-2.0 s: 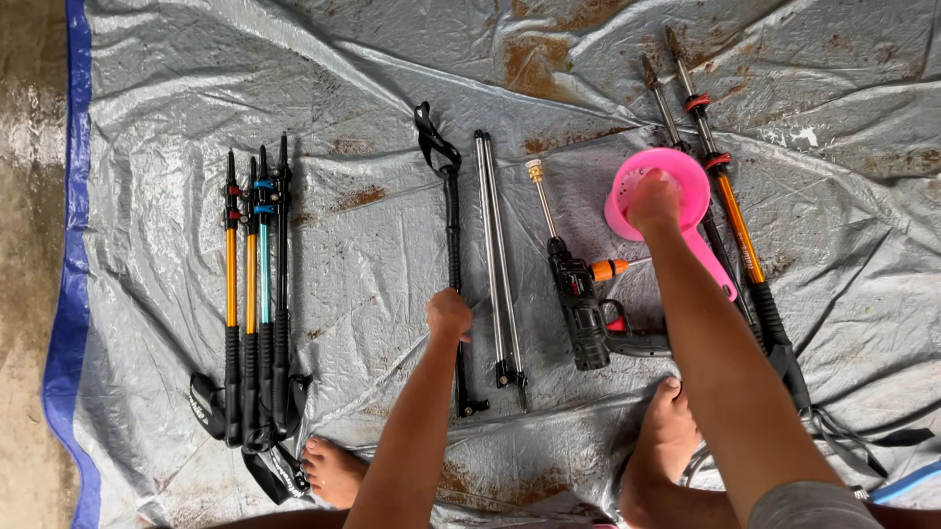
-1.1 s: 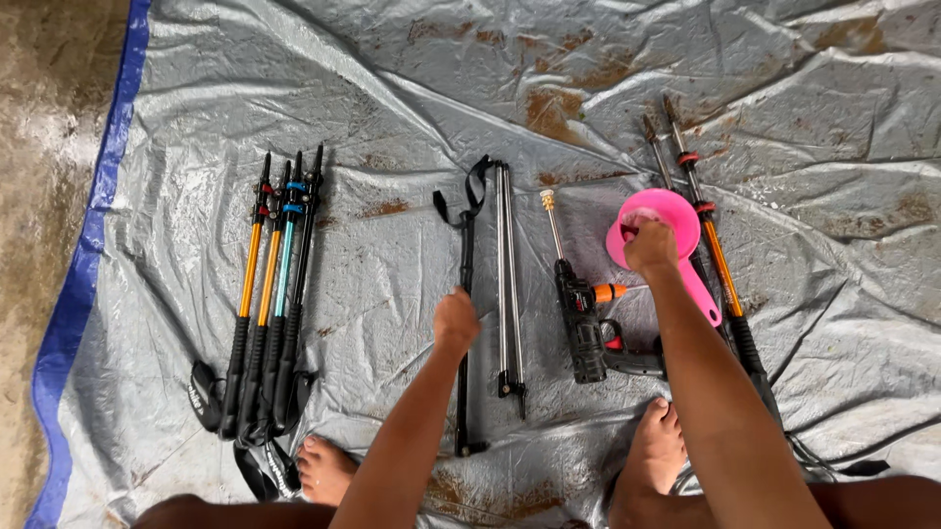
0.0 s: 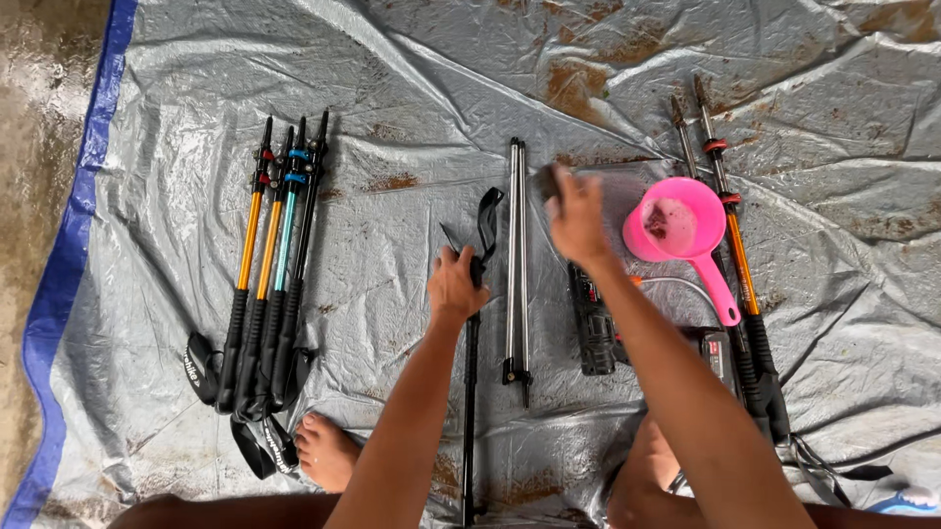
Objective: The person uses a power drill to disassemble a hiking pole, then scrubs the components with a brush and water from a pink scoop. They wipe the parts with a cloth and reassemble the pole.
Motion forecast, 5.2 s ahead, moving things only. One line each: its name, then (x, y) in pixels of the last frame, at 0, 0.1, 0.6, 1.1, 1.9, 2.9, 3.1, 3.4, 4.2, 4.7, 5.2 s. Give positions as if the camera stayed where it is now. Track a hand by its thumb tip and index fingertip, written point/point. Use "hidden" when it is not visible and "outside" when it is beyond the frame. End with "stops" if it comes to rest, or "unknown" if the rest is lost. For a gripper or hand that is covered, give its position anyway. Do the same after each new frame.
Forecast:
black trekking pole handle section with wrist strap: (472, 353) (469, 354) (458, 368) (458, 367) (460, 361) (459, 362) (460, 360) (459, 358) (462, 371) (466, 374) (474, 379)
dark scrubbing sponge: (547, 184) (509, 210) (482, 237) (473, 237) (478, 218) (468, 217) (475, 229) (472, 233) (458, 245) (466, 245) (475, 238)
left hand: (485, 290)/(472, 257) (482, 284)/(465, 259) (464, 277)/(457, 258) (465, 290)/(470, 259) (473, 296)/(467, 247) (472, 302)/(466, 250) (471, 300)/(469, 249) (472, 299)/(469, 251) (464, 289)/(450, 254) (468, 288)/(455, 260) (470, 280)/(463, 261)
right hand: (553, 198)/(557, 168) (516, 229)/(510, 193) (481, 264)/(473, 238) (468, 257)/(458, 231) (472, 236)/(467, 210) (467, 240)/(455, 210) (477, 247)/(461, 225) (473, 253)/(457, 229) (460, 266)/(443, 244) (467, 267)/(447, 235) (478, 261)/(459, 229)

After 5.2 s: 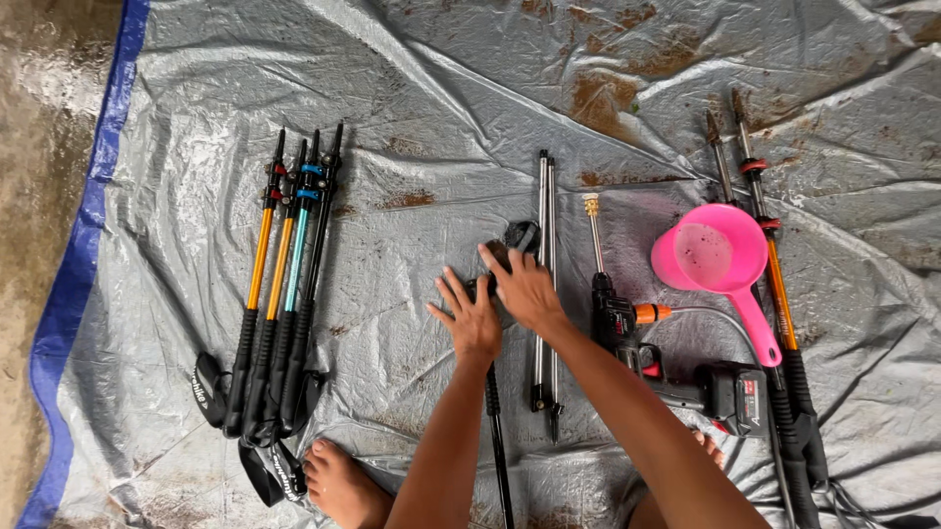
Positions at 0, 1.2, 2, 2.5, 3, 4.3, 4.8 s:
black trekking pole handle section with wrist strap: (493, 404) (473, 407) (474, 402) (477, 406) stops
dark scrubbing sponge: (497, 256) (483, 255) (511, 240) (513, 240) (489, 261) (514, 244) (520, 238)
right hand: (498, 279)/(480, 247) (479, 273)/(468, 241) (507, 266)/(499, 226) (502, 268)/(502, 228) (489, 279)/(472, 252) (507, 253)/(521, 236) (511, 260)/(506, 224)

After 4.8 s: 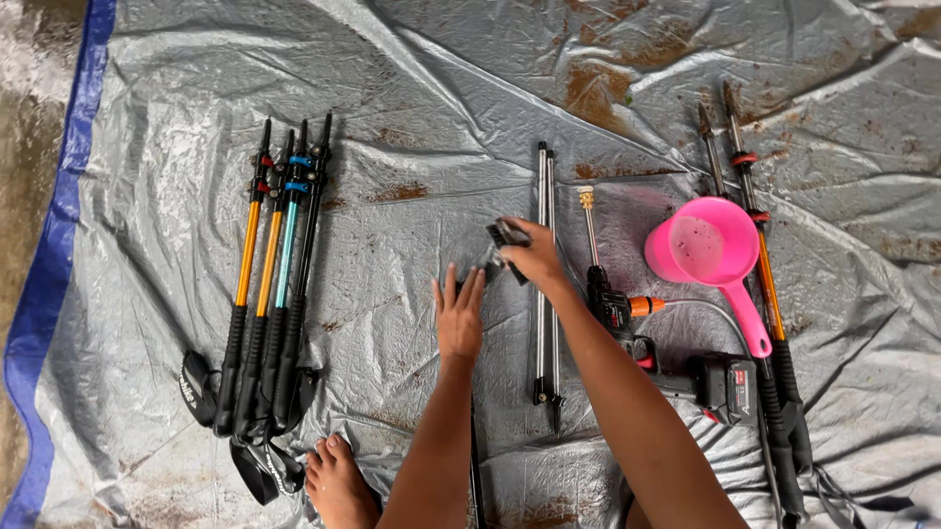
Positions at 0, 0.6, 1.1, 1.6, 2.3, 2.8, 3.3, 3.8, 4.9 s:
dark scrubbing sponge: (512, 234) (513, 232) (492, 240) (508, 229) (494, 260) (513, 236) (500, 238) (487, 259) (478, 269)
left hand: (474, 295)/(482, 268) (480, 288)/(473, 280) (471, 289)/(472, 296) (480, 293)/(482, 282) (476, 295)/(483, 284) (477, 293)/(483, 282) (477, 292)/(482, 282) (474, 292)/(480, 284) (473, 293)/(479, 298)
right hand: (502, 256)/(497, 220) (515, 254)/(514, 214) (498, 244)/(481, 230) (483, 244)/(525, 194) (495, 278)/(479, 249) (504, 248)/(505, 220) (490, 251)/(488, 227) (481, 275)/(471, 250) (474, 283)/(463, 259)

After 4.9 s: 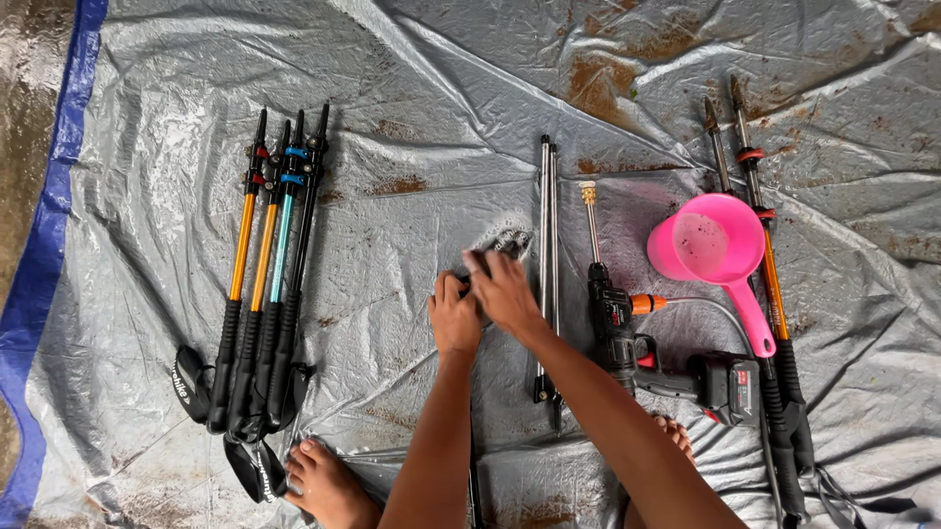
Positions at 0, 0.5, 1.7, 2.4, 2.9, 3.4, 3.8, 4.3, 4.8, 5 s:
dark scrubbing sponge: (476, 263) (503, 249) (511, 238) (515, 235) (515, 226) (477, 264) (493, 258) (523, 233) (486, 255) (497, 249)
left hand: (472, 288)/(478, 292) (471, 286)/(477, 275) (471, 286)/(477, 277) (472, 285)/(478, 275) (469, 286)/(479, 273) (470, 289)/(475, 288) (468, 286)/(477, 274) (471, 286)/(480, 274) (472, 287)/(478, 287) (472, 285)/(478, 277)
right hand: (473, 277)/(462, 252) (499, 256)/(491, 238) (502, 246)/(499, 226) (506, 243)/(503, 222) (505, 235)/(508, 212) (473, 276)/(461, 256) (489, 270)/(478, 248) (516, 246)/(515, 217) (478, 268)/(476, 240) (494, 268)/(485, 245)

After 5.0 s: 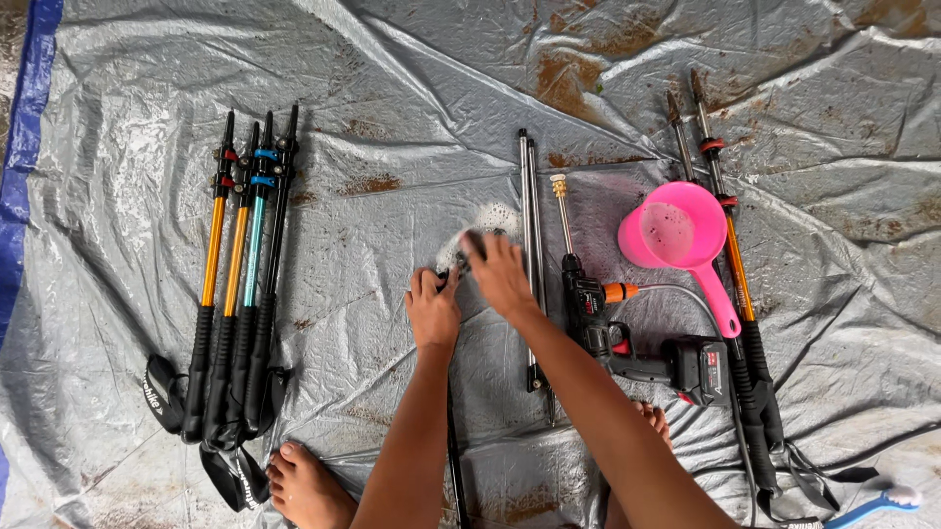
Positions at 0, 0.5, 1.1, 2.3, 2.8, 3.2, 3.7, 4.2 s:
dark scrubbing sponge: (473, 245) (486, 229) (475, 250) (485, 241) (487, 230) (490, 230) (475, 238) (460, 256)
right hand: (471, 264)/(462, 242) (476, 246)/(475, 221) (473, 265)/(462, 245) (480, 253)/(471, 231) (482, 240)/(477, 218) (487, 240)/(479, 219) (467, 250)/(464, 227) (455, 274)/(443, 252)

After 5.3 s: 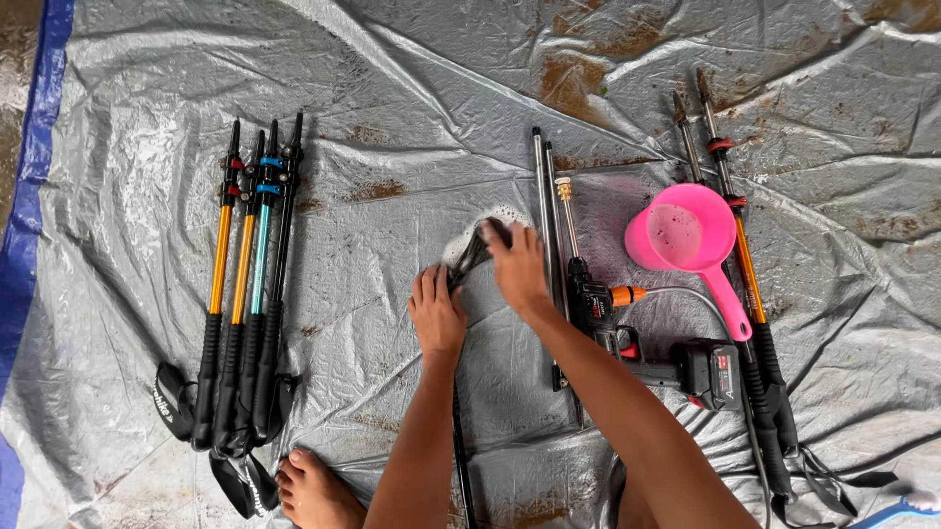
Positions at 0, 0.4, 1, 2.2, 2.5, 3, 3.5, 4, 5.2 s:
dark scrubbing sponge: (496, 232) (499, 231) (487, 249) (485, 245) (484, 256) (461, 266) (463, 279) (486, 244) (484, 230)
left hand: (461, 285)/(445, 268) (455, 288)/(458, 275) (451, 290)/(457, 271) (450, 286)/(446, 294) (453, 284)/(442, 283) (443, 304)/(438, 280) (430, 297)/(439, 279) (439, 286)/(441, 275) (459, 284)/(455, 279)
right hand: (493, 245)/(483, 225) (492, 244)/(486, 224) (485, 262)/(472, 247) (487, 263)/(470, 241) (487, 288)/(469, 258) (458, 275)/(449, 273) (460, 289)/(459, 287) (488, 261)/(480, 253) (482, 243)/(475, 233)

